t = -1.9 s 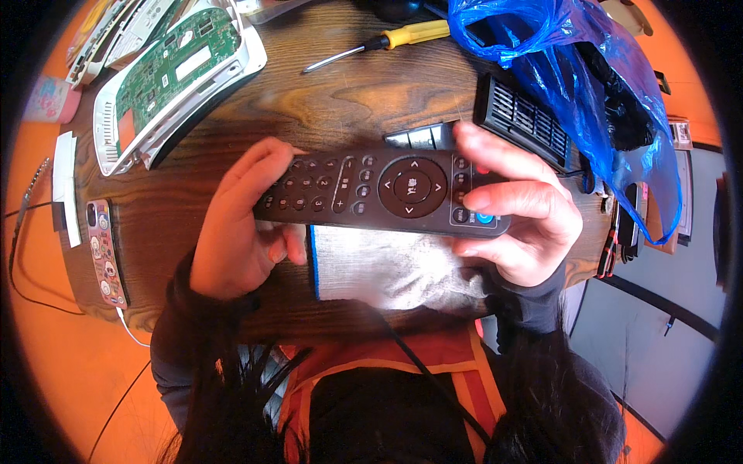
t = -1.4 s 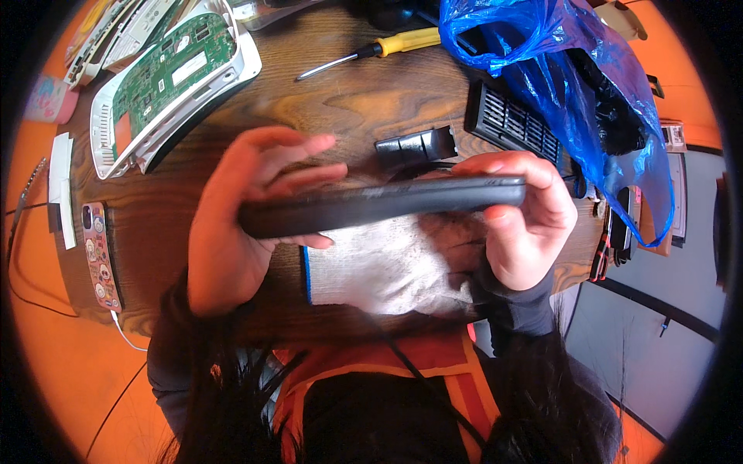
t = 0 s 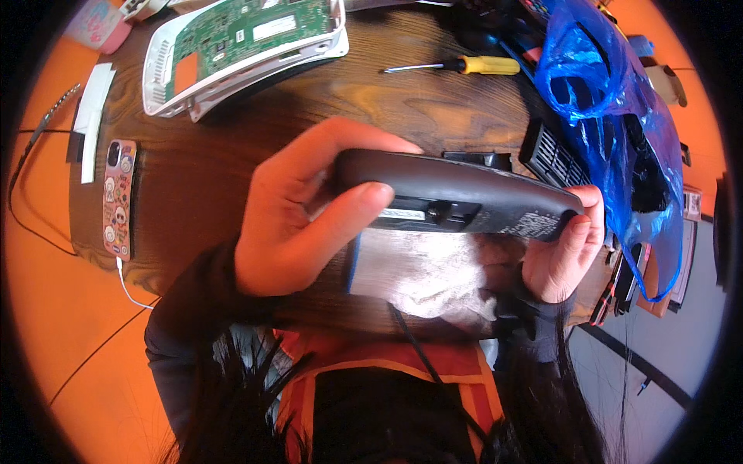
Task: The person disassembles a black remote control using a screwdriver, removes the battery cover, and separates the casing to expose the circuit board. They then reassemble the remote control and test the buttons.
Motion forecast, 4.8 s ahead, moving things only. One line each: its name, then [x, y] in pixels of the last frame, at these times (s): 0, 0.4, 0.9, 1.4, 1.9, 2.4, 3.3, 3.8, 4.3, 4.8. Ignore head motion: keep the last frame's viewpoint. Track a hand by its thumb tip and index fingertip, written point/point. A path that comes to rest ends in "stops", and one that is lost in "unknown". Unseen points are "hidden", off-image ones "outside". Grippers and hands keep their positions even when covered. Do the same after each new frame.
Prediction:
black remote control: [459, 195] [435, 216] [431, 249] [430, 244] [424, 246] [421, 255] [429, 268] [422, 303] [428, 340] [390, 291]
left hand: [369, 199]/[395, 155] [385, 247]/[404, 182] [411, 268]/[431, 225] [402, 262]/[417, 221] [408, 298]/[406, 199] [417, 283]/[414, 244] [425, 303]/[423, 257] [423, 337]/[392, 290] [416, 373]/[381, 331] [371, 363]/[382, 284]
right hand: [585, 220]/[567, 198] [514, 276]/[551, 190] [448, 269]/[473, 232] [451, 267]/[473, 230] [459, 286]/[491, 215] [458, 288]/[474, 214] [443, 302]/[452, 232] [415, 339]/[434, 291] [425, 367]/[463, 332] [412, 360]/[390, 280]

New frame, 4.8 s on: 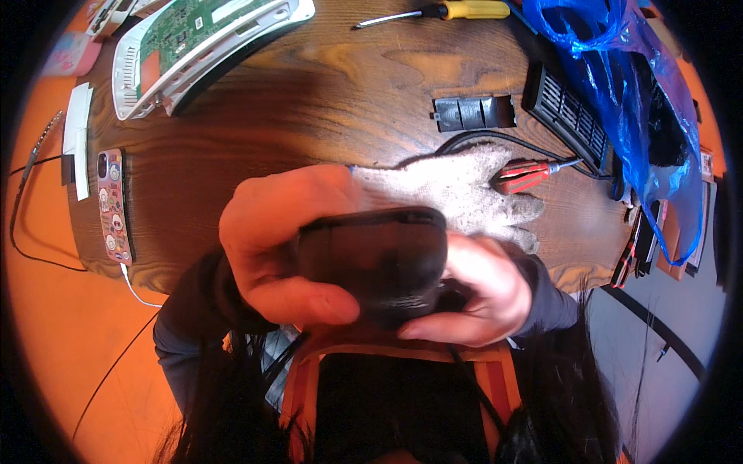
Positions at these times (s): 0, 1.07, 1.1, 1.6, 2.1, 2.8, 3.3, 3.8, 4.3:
black remote control: [381, 264] [465, 185] [466, 184] [469, 207] [470, 240] [452, 237] [453, 235] [457, 236] [438, 256]
left hand: [356, 352]/[366, 259] [397, 193]/[427, 119] [397, 195]/[428, 115] [387, 235]/[376, 208] [396, 300]/[389, 297] [414, 258]/[428, 206] [432, 274]/[443, 196] [411, 270]/[432, 173] [424, 225]/[421, 217]
right hand: [418, 339]/[381, 252] [462, 217]/[483, 141] [463, 213]/[484, 142] [476, 218]/[502, 213] [478, 258]/[509, 279] [429, 287]/[452, 195] [449, 272]/[468, 196] [513, 219]/[479, 158] [478, 181]/[456, 158]

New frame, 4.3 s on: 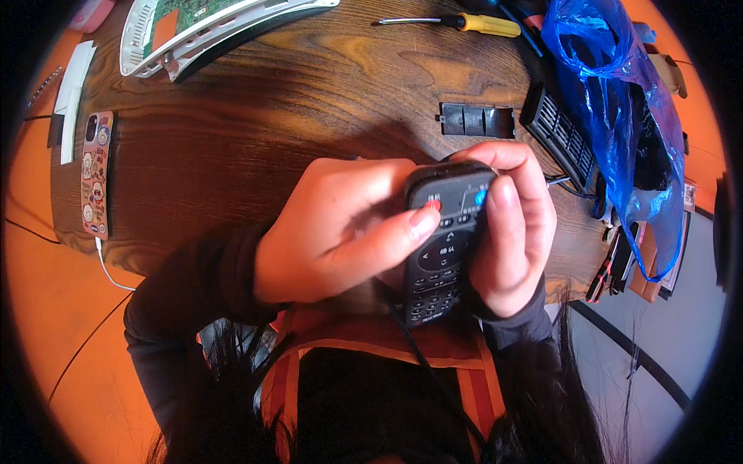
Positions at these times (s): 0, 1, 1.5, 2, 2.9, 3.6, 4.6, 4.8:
black remote control: [441, 249] [420, 277] [420, 303] [419, 267] [415, 275] [406, 266] [432, 236] [427, 223]
left hand: [431, 217]/[425, 211] [415, 258]/[421, 229] [413, 293]/[402, 270] [425, 251]/[429, 217] [444, 245]/[476, 209] [421, 216]/[445, 202] [443, 221]/[458, 197] [428, 197]/[449, 191]
right hand: [485, 180]/[466, 156] [424, 233]/[449, 235] [415, 273]/[452, 274] [448, 219]/[418, 195] [447, 208]/[425, 211] [409, 242]/[410, 203] [498, 166]/[455, 161] [501, 169]/[460, 164]

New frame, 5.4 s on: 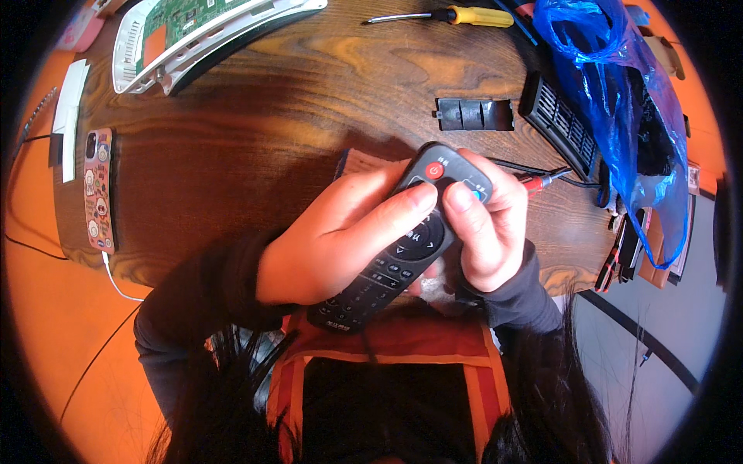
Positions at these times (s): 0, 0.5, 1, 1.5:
black remote control: [403, 244] [396, 262] [409, 263] [412, 270]
left hand: [430, 192]/[448, 201] [435, 216]/[433, 238] [431, 246]/[439, 234] [427, 243]/[413, 251]
right hand: [437, 190]/[432, 201] [447, 197]/[420, 220] [427, 212]/[441, 220] [442, 208]/[446, 239]

